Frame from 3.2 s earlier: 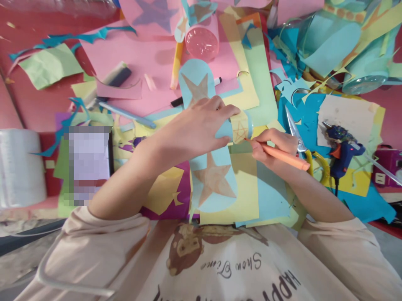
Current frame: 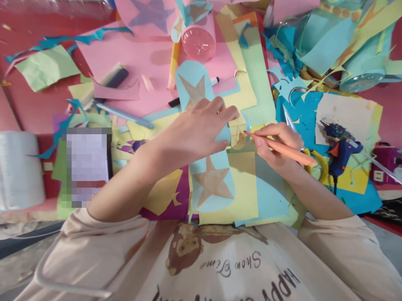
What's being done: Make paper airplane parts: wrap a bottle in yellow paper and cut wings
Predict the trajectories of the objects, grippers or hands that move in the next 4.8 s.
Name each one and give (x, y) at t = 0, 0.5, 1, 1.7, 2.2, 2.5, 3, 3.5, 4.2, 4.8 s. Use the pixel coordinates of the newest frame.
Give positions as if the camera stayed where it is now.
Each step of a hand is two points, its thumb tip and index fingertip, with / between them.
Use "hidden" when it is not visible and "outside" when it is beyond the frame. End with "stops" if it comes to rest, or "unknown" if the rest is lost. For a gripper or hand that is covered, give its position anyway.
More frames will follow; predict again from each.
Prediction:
orange marker: (281, 149) (277, 151) (276, 151) (276, 151) (278, 152) (278, 151) (277, 150) (272, 152) stops
right hand: (253, 141)/(255, 141) (248, 142)/(250, 144) (248, 142)/(250, 143) (250, 141)/(251, 144) (249, 142)/(252, 146) (250, 142)/(253, 144) (250, 141)/(251, 144) (246, 144)/(245, 144) stops

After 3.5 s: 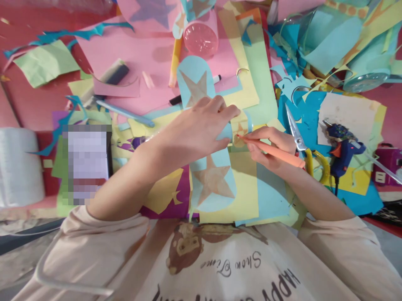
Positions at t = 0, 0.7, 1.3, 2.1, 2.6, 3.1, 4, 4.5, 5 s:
orange marker: (274, 151) (272, 150) (272, 150) (291, 144) (271, 149) (271, 150) (273, 149) (272, 152) (274, 147)
right hand: (248, 144)/(246, 143) (246, 143)/(246, 143) (246, 144)/(246, 144) (260, 135)/(259, 135) (249, 143)/(247, 141) (249, 142)/(246, 143) (250, 142)/(248, 143) (250, 143)/(248, 144) (252, 140)/(249, 140)

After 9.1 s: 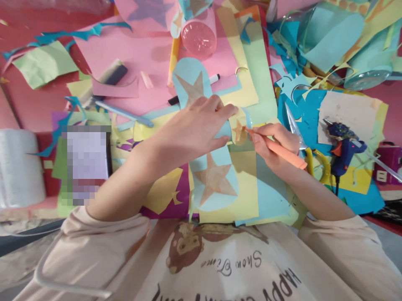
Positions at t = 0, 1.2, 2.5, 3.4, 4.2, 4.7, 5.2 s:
left hand: (224, 134)/(233, 114) (224, 135)/(233, 115) (225, 125)/(234, 111) (233, 130)/(232, 112) stops

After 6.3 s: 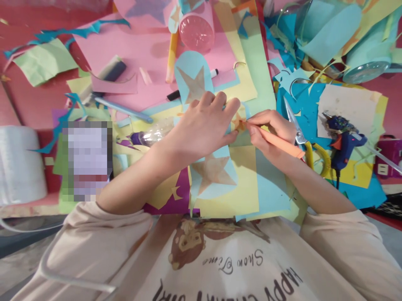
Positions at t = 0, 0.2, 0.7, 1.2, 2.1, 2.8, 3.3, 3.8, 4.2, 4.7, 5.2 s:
bottle airplane with blue star wings: (204, 128) (204, 128) (207, 110) (215, 115) (215, 115) (215, 115) (215, 115) (215, 115) (215, 115) outside outside
orange marker: (276, 141) (295, 128) (292, 107) (302, 101) (364, 99) (260, 145) (252, 144) (250, 151) (208, 157) (201, 166) (202, 152)
left hand: (235, 128)/(238, 110) (233, 128)/(238, 110) (244, 128)/(260, 100) (131, 49)/(150, 47) (209, 131)/(214, 131) (228, 154)/(229, 148) (226, 156)/(229, 150) (225, 156)/(228, 152) (193, 158)/(197, 160) (192, 163)/(197, 165) (196, 156)/(201, 155)
right hand: (251, 129)/(249, 128) (272, 116)/(265, 98) (269, 101)/(266, 86) (272, 99)/(274, 82) (382, 81)/(332, 99) (253, 146)/(243, 145) (245, 151)/(241, 151) (236, 171)/(231, 151) (248, 144)/(259, 87) (302, 34)/outside (256, 75)/(249, 49)

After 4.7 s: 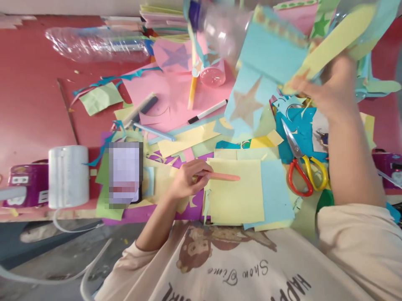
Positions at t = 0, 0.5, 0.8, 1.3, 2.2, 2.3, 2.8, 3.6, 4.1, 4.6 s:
bottle airplane with blue star wings: (267, 57) (260, 49) stops
orange marker: (220, 176) (221, 166) (199, 143) (161, 125) stops
large yellow paper sheet: (204, 130) (204, 130) (204, 130) (232, 120) (242, 131) (246, 134) (240, 145) (238, 153) (237, 162) (237, 155)
small light blue paper scrap: (223, 130) (223, 130) (223, 130) (223, 130) (257, 160) (261, 164) (257, 164) hidden hidden hidden
left hand: (207, 174)/(211, 176) (210, 168)/(214, 167) (186, 146)/(189, 144) (208, 142)/(213, 127) (212, 160)/(214, 137) (210, 165)/(216, 149) (202, 174)/(212, 172) (201, 183)/(212, 179) (198, 188)/(208, 189) (201, 160)/(205, 151)
right hand: (290, 81)/(298, 50) (258, 106)/(252, 87) (250, 128)/(241, 119) (248, 122)/(241, 121) (285, 162)/(279, 160) (290, 169)/(283, 166) (265, 184)/(258, 176) (339, 123)/(362, 87) (268, 194)/(255, 187) (267, 173)/(251, 165)

